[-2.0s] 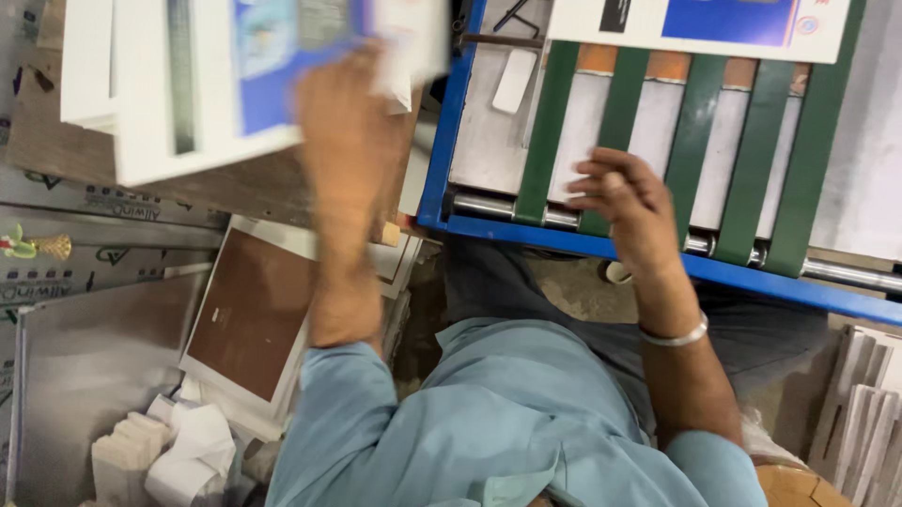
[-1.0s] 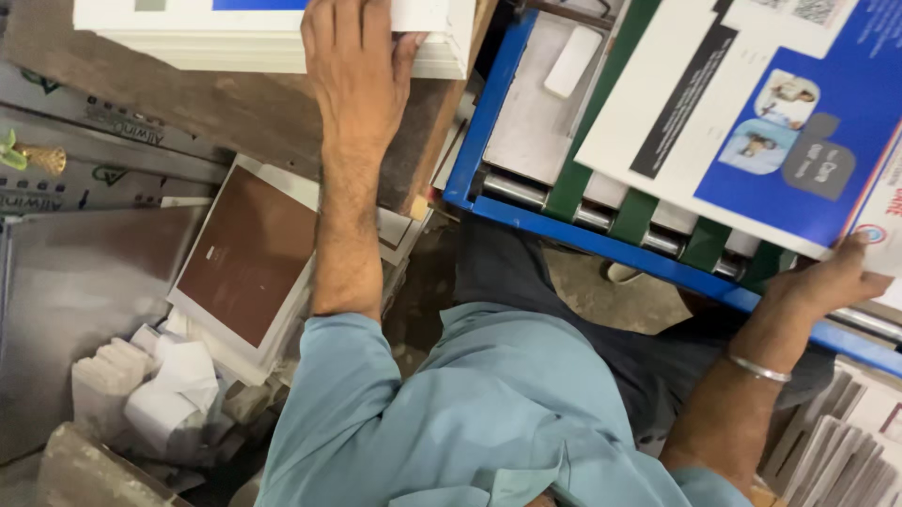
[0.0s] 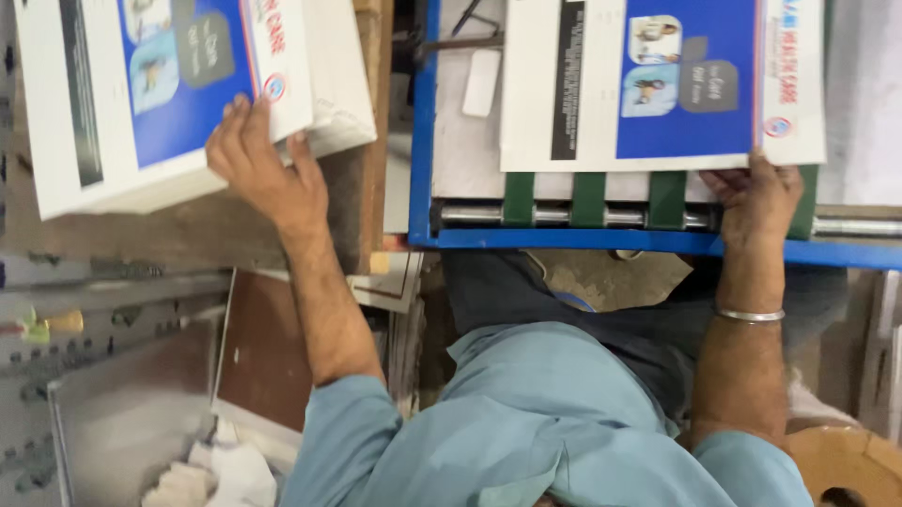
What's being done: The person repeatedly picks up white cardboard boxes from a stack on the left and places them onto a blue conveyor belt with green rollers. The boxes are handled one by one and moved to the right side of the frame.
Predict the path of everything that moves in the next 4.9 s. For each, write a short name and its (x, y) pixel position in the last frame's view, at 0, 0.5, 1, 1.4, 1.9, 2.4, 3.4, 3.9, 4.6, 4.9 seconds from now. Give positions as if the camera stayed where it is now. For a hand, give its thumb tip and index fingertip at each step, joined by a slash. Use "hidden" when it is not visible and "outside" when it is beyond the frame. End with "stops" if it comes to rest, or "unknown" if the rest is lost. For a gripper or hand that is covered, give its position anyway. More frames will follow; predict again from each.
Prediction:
printed white and blue cardboard sheet: (665, 63) outside outside outside outside hidden hidden hidden hidden hidden
printed white and blue cardboard sheet: (162, 77) outside outside outside (345, 132) (633, 38) (640, 49) outside stops
printed white and blue cardboard sheet: hidden hidden hidden (252, 33) (252, 33) (159, 146) (160, 92) (167, 53) (126, 60) (280, 84)
left hand: (297, 125)/(262, 98) (293, 125)/(255, 102) (286, 119)/(255, 99) (176, 71)/(177, 71) (480, 230)/(458, 169) (308, 136)/(266, 111) (305, 128)/(260, 104) (301, 120)/(257, 96) (215, 93)/(205, 83) (417, 167)/(405, 126)
right hand: (760, 151)/(755, 142) (725, 213)/(718, 202) (721, 213)/(715, 203) (630, 149)/(620, 135) (608, 117)/(612, 80) (790, 116)/(800, 97) (748, 143)/(747, 135) (702, 220)/(695, 211) (674, 183)/(663, 174) (551, 177)/(533, 155)

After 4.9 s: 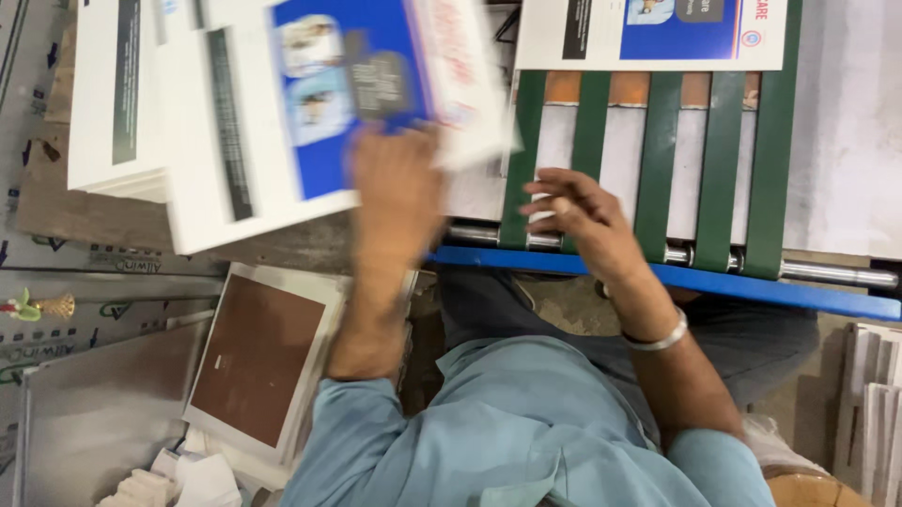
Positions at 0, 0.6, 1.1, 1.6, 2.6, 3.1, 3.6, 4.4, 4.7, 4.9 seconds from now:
printed white and blue cardboard sheet: (331, 92) (628, 92) (642, 129) (639, 115) (719, 50) (719, 50) (719, 50) hidden hidden hidden
printed white and blue cardboard sheet: (116, 85) (116, 85) (193, 131) (205, 119) (232, 30) (211, 33) (457, 103) (687, 108) (656, 144) (663, 143)
printed white and blue cardboard sheet: hidden hidden hidden hidden hidden (335, 45) (335, 45) (220, 70) (211, 90) (205, 86)
left hand: (438, 180)/(431, 141) (339, 134)/(307, 95) (315, 128)/(299, 120) (336, 141)/(310, 117) (350, 126)/(309, 104) (302, 102)/(300, 81) (506, 247)/(495, 191) (354, 124)/(320, 106) (339, 138)/(313, 109) (313, 126)/(308, 108)
right hand: (560, 200)/(544, 179) (757, 160)/(773, 147) (755, 259)/(773, 239) (755, 208)/(772, 200) (721, 244)/(720, 235) (631, 197)/(622, 181) (621, 173)/(617, 155) (798, 202)/(823, 183) (771, 264)/(791, 244) (772, 256)/(787, 238)

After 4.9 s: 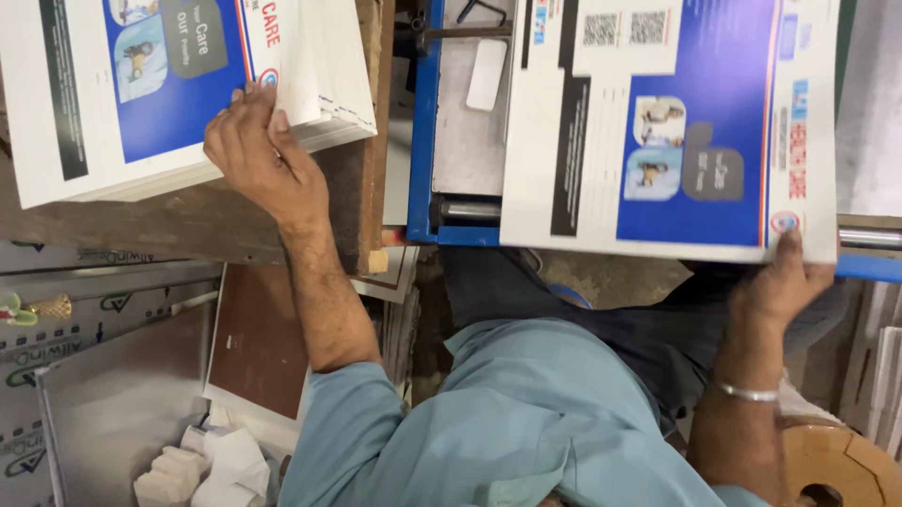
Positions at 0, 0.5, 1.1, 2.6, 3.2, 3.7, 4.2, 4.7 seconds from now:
printed white and blue cardboard sheet: (674, 106) (676, 61) (671, 41) hidden hidden hidden hidden hidden
printed white and blue cardboard sheet: (141, 77) (146, 36) (165, 35) (695, 71) (654, 109) (654, 75) (695, 50) (695, 50)
printed white and blue cardboard sheet: hidden hidden hidden (167, 81) (159, 103) (160, 91) (172, 31) outside
left hand: (276, 113)/(269, 91) (295, 99)/(274, 86) (306, 103)/(265, 78) (305, 121)/(269, 83) (291, 123)/(267, 90) (304, 125)/(262, 90) (309, 114)/(268, 83) (288, 126)/(272, 87)
right hand: (789, 228)/(807, 207) (780, 132)/(787, 120) (724, 179)/(716, 170) (838, 151)/(859, 125) (784, 234)/(796, 210) (779, 163)/(781, 151) (748, 227)/(752, 216) (744, 228)/(744, 218)

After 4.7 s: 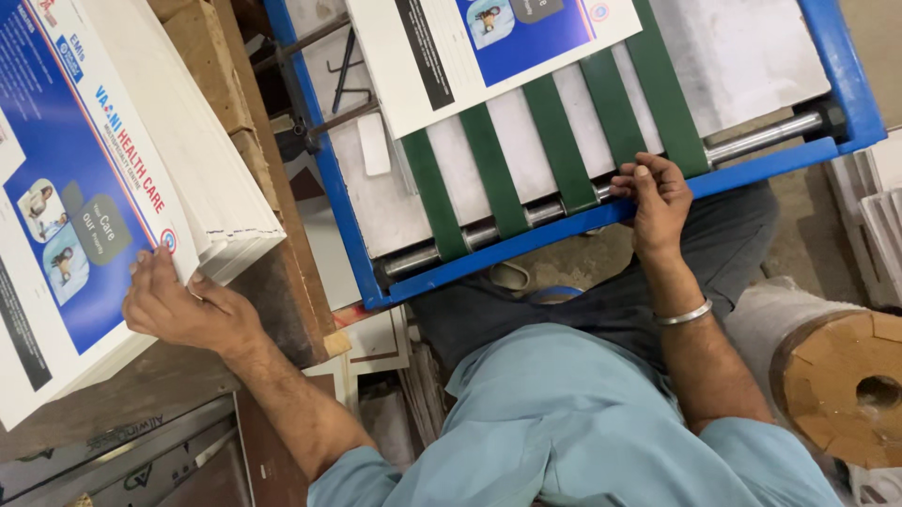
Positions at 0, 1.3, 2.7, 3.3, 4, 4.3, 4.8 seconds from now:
printed white and blue cardboard sheet: (63, 197) (237, 205) (452, 83) (441, 54) (441, 54) hidden hidden
printed white and blue cardboard sheet: hidden (11, 288) (59, 299) (51, 264) (261, 212) (454, 84) (498, 51)
left hand: (187, 274)/(163, 246) (426, 272)/(389, 238) (199, 250)/(170, 253) (211, 255)/(168, 244) (436, 262)/(398, 220) (240, 264)/(164, 246) (209, 263)/(161, 246)
right hand: (642, 166)/(639, 157) (439, 180)/(438, 151) (619, 52)/(630, 34) (616, 79)/(609, 79) (437, 177)/(429, 149) (582, 66)/(586, 37) (646, 59)/(650, 44)

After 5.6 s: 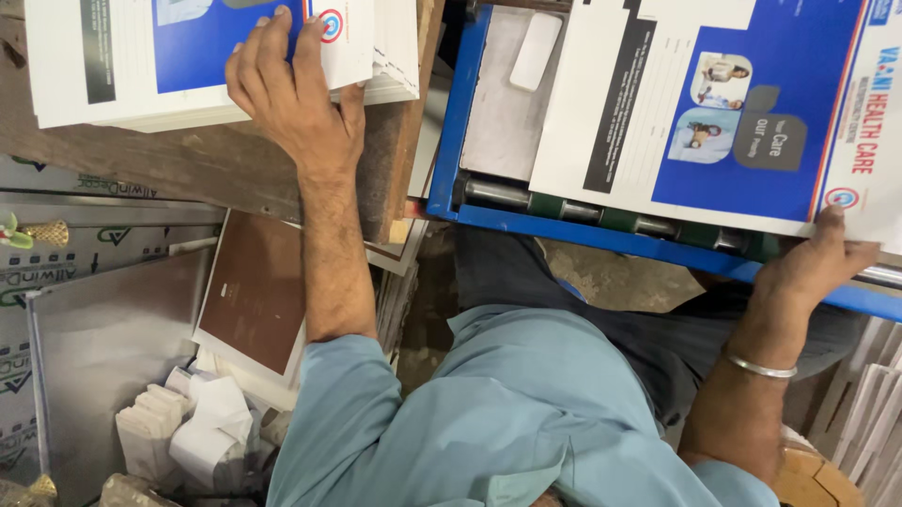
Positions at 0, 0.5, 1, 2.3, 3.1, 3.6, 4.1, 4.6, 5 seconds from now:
printed white and blue cardboard sheet: (733, 92) (728, 56) (743, 30) hidden hidden hidden hidden hidden hidden
printed white and blue cardboard sheet: (197, 49) (171, 72) (183, 61) (747, 78) (704, 117) (707, 90) (722, 42) stops
printed white and blue cardboard sheet: hidden hidden hidden (193, 55) (201, 48) (214, 49) (218, 53) (207, 48) (202, 33)
left hand: (363, 79)/(313, 23) (368, 73)/(305, 29) (352, 75)/(305, 25) (340, 51)/(309, 21) (330, 52)/(297, 21) (342, 56)/(305, 19) (344, 65)/(309, 28) (338, 61)/(306, 26) (335, 60)/(301, 23)
right hand: (836, 207)/(867, 189) (836, 143)/(843, 118) (790, 170)/(778, 160) (883, 176)/outside (820, 235)/(831, 219) (804, 177)/(796, 163) (747, 211)/(736, 202) (737, 226)/(724, 216) (737, 230)/(723, 220)

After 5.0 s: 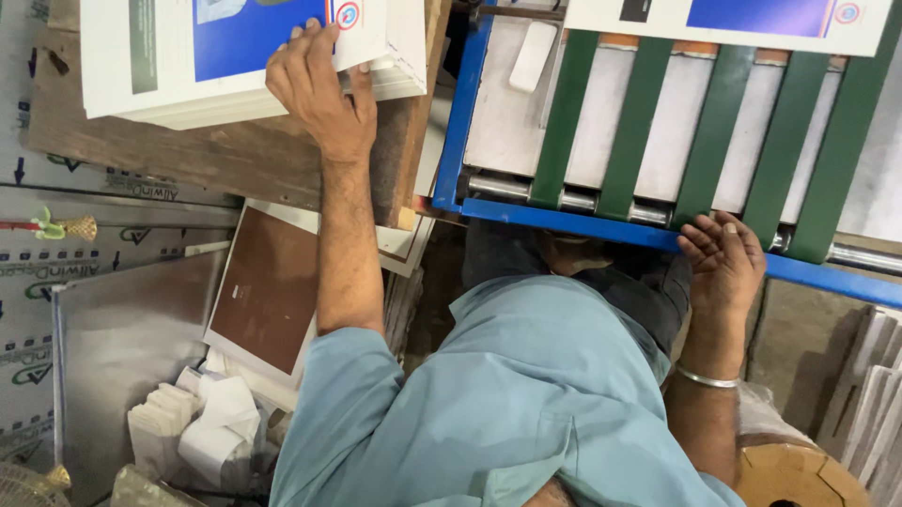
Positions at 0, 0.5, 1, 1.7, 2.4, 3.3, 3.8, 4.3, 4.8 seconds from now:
printed white and blue cardboard sheet: (233, 42) (228, 40) (230, 42) (608, 82) (713, 81) outside stops
printed white and blue cardboard sheet: hidden hidden hidden (225, 53) outside outside outside outside outside
left hand: (362, 59)/(333, 26) (356, 55)/(329, 27) (343, 52)/(327, 24) (505, 164)/(488, 111) (343, 72)/(327, 45) (364, 35)/(344, 27) (362, 69)/(344, 49) (373, 69)/(355, 47) (582, 107)/(574, 66)
right hand: (734, 224)/(721, 215) (729, 232)/(714, 222) (709, 219)/(697, 210) (708, 123)/(732, 92) (798, 137)/(821, 129) outside unknown

